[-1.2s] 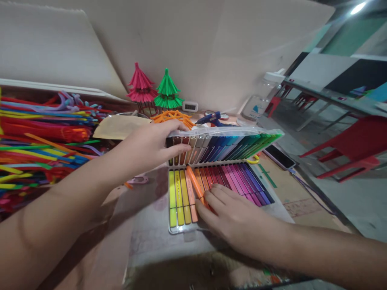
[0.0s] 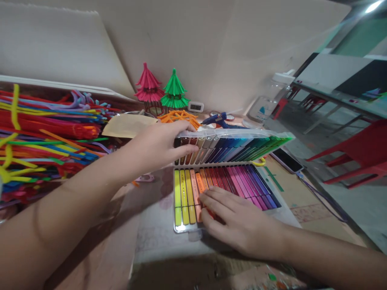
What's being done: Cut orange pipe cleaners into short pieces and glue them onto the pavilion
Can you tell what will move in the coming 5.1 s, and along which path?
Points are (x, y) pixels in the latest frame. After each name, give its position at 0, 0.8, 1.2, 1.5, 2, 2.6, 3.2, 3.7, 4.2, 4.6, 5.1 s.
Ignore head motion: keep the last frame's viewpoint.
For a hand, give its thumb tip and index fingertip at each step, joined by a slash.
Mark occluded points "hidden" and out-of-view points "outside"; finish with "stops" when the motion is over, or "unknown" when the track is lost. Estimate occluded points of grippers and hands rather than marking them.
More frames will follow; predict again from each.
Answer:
clear plastic marker case: (224, 171) (224, 171) (224, 171) (222, 171) (221, 171) (222, 171) (221, 171) (221, 173) (219, 171) (218, 170) (215, 170)
orange marker: (201, 191) (198, 178) stops
dark yellow marker: (190, 196) (190, 196) (190, 196) (190, 196) (187, 193) (191, 199) (187, 185) (191, 190) stops
neon yellow marker: (178, 197) (178, 197) (178, 197) (178, 197) (178, 197) (178, 197) (178, 197) (178, 197) (178, 200) (176, 183) (182, 192)
left hand: (197, 147)/(192, 137) (198, 146)/(195, 132) (198, 146)/(195, 132) (198, 146)/(194, 134) (199, 146)/(194, 135) (198, 146)/(194, 134) (197, 146)/(193, 133) (198, 147)/(195, 134) (197, 148)/(194, 138) (197, 143)/(192, 133) (194, 140)/(190, 130)
right hand: (211, 223)/(201, 215) (208, 224)/(200, 211) (195, 219)/(186, 189) (194, 213)/(180, 196) (199, 223)/(191, 216) (190, 234)/(200, 225) (195, 224)/(186, 206) (180, 221)/(173, 205) (183, 220)/(179, 215) (177, 222)/(176, 216) (193, 207)/(185, 199)

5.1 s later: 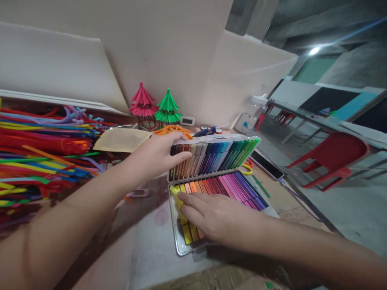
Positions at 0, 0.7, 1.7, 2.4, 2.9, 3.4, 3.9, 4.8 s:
neon yellow marker: (180, 205) (176, 201) (176, 213) stops
light blue marker: hidden hidden hidden hidden (225, 150) (225, 150) (227, 148) (233, 157)
left hand: (191, 153)/(186, 144) (191, 152)/(184, 145) (190, 154)/(182, 146) (191, 147)/(183, 141) (188, 144)/(180, 144) stops
right hand: (192, 220)/(183, 212) (176, 243)/(175, 210) (181, 267)/(171, 222) (175, 236)/(170, 202) (229, 152)/(227, 136) (229, 153)/(226, 137) (220, 140)/(225, 141) (227, 156)/(229, 146)

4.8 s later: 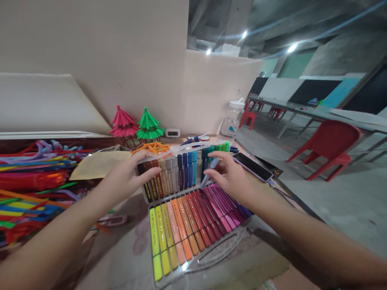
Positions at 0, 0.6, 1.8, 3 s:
light blue marker: (210, 171) (202, 169) stops
right hand: (205, 170)/(206, 159) (202, 161)/(194, 154) (201, 162)/(199, 155) (199, 163)/(198, 148)

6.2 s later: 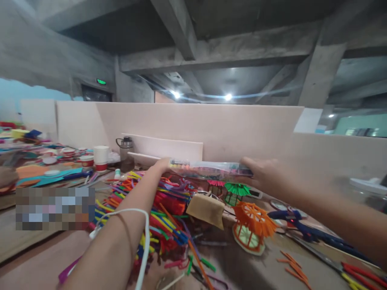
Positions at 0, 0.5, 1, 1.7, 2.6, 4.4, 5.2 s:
clear plastic marker case: (209, 169) (176, 170) hidden hidden hidden hidden hidden
orange pipe cleaner pavilion: (253, 225) (253, 225) (253, 225) (264, 221) (298, 281) (273, 254) hidden
blue hot glue gun: (287, 216) (287, 216) (287, 216) (287, 216) (288, 210) outside outside
right hand: (236, 177)/(245, 171) (193, 179)/(194, 177) (245, 281)/(235, 271) (321, 278)/(322, 277) (294, 219)/(294, 214) outside outside

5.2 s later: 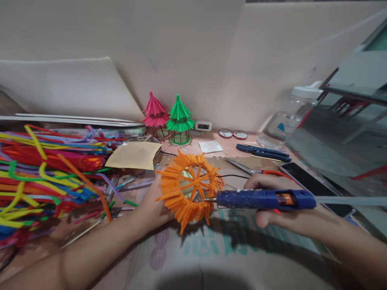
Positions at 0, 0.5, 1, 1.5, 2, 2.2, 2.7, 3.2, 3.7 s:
orange pipe cleaner pavilion: hidden hidden (189, 189) (190, 188) (190, 188) (190, 188) (183, 174) (197, 193) (195, 194)
blue hot glue gun: (263, 199) (266, 202) (268, 198) (267, 201) (265, 201) (265, 201) (267, 170) (221, 139) (223, 138)
right hand: (249, 226)/(249, 204) (247, 228)/(249, 206) (256, 227)/(250, 205) (256, 230)/(253, 207) (255, 228)/(249, 199) (252, 226)/(249, 199) (252, 181)/(254, 186) (220, 143)/(222, 144) (225, 146)/(228, 141)

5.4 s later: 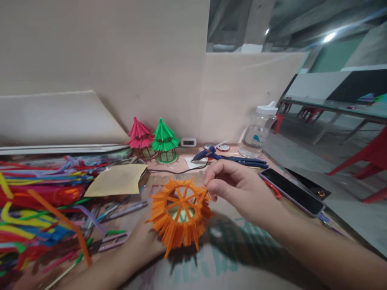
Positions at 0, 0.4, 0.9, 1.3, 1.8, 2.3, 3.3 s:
short orange pipe cleaner piece: (204, 194) (198, 220) (196, 221) (195, 223) stops
left hand: (185, 228)/(190, 215) (192, 233)/(198, 217) (192, 231)/(192, 222) (193, 232)/(200, 216) (192, 231)/(200, 214) (193, 232)/(200, 216) (192, 233)/(198, 220)
right hand: (200, 185)/(209, 189) (198, 214)/(202, 220) (199, 215)/(201, 222) (197, 219)/(199, 224) (197, 218)/(199, 224) (198, 218)/(200, 224) (196, 219)/(198, 227)

